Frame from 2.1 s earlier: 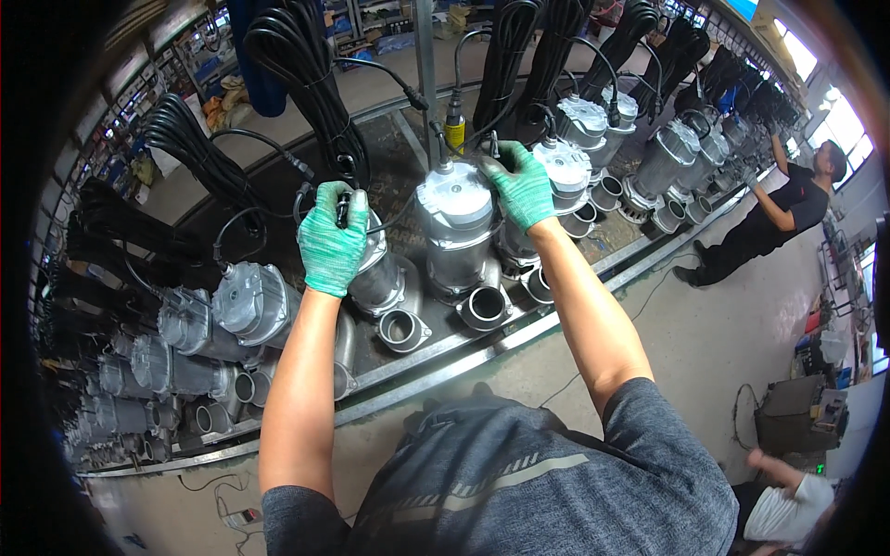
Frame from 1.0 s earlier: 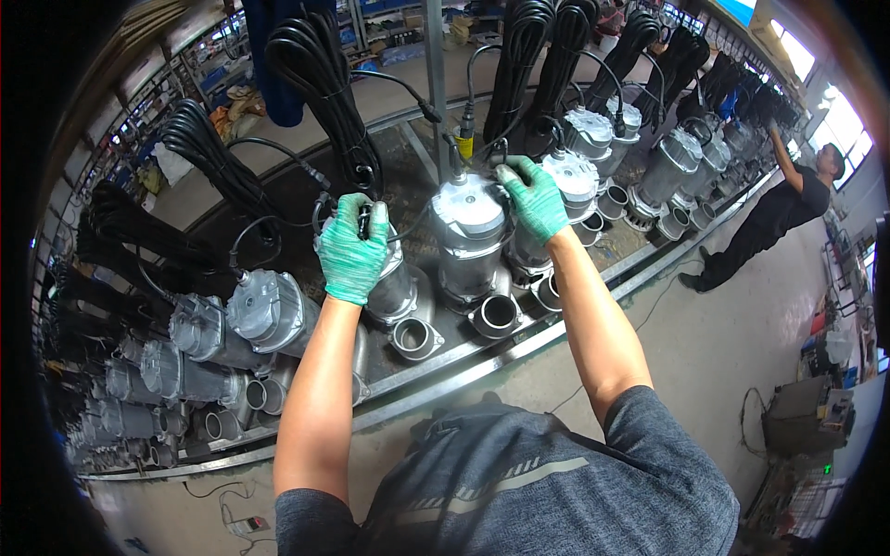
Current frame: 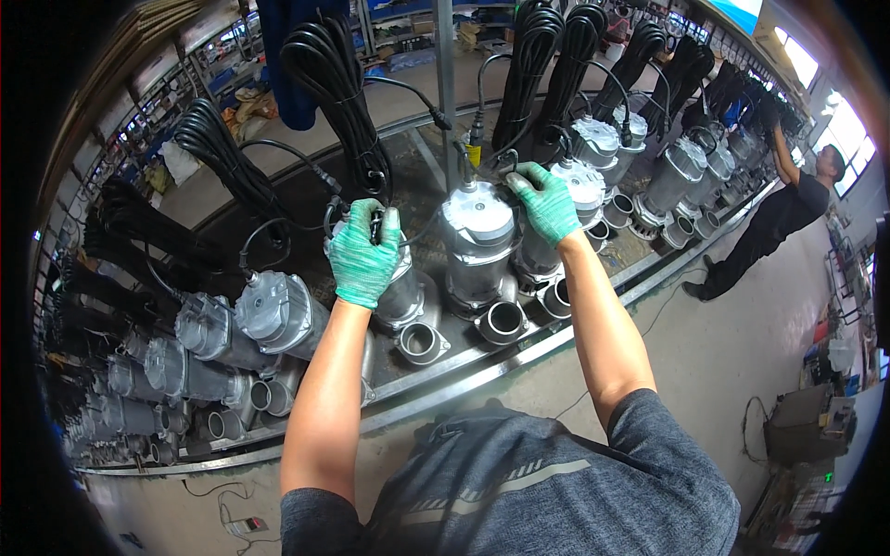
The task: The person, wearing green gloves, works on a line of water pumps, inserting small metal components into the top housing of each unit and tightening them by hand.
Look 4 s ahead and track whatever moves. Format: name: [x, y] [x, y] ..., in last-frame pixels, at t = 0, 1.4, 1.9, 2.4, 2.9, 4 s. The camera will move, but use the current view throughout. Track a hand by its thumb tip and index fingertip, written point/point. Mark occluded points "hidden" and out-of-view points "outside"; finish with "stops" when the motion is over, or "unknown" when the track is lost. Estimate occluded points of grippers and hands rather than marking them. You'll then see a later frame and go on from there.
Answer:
bunch of small metal fasteners: [377, 225] [376, 227] [376, 227] [399, 252] hidden [487, 304]
left hand: [393, 211]/[379, 210] [394, 213]/[380, 210] [393, 212]/[380, 209] [421, 239]/[411, 238] [506, 340]/[508, 330] [470, 272]/[506, 272]
right hand: [508, 180]/[508, 173] [501, 154]/[502, 141] [505, 160]/[520, 166] [507, 158]/[524, 170] [513, 159]/[537, 188] [519, 293]/[515, 280]

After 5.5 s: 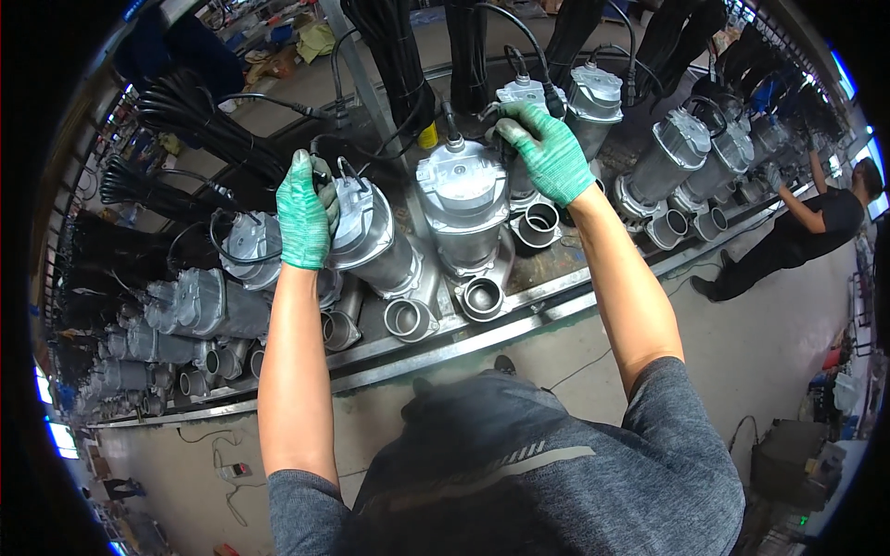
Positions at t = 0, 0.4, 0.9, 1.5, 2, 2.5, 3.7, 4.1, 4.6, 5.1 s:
right hand: [503, 126]/[492, 113] [503, 135]/[499, 123] [499, 138]/[490, 132] [493, 142]/[487, 132] [489, 148]/[494, 136] [489, 153]/[492, 137] [511, 123]/[517, 121] [505, 97]/[501, 76] [503, 121]/[522, 135] [478, 118]/[496, 112]

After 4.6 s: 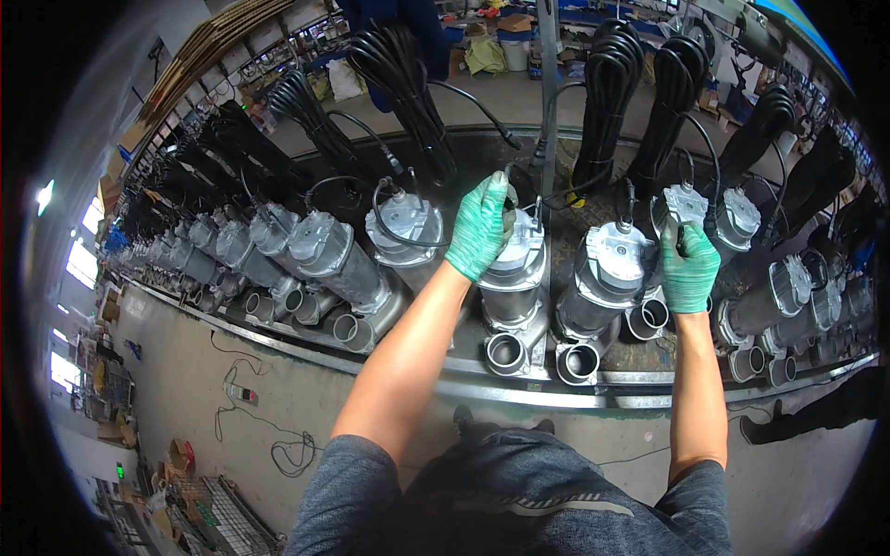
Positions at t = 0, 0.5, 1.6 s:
bunch of small metal fasteners: [509, 203] hidden [488, 206]
small metal hook handle: [659, 220] [644, 212] [667, 236]
left hand: [501, 176]/[514, 202] [500, 173]/[511, 196] [477, 171]/[493, 200]
right hand: [666, 223]/[675, 241] [648, 212]/[660, 211] [678, 243]/[658, 219]

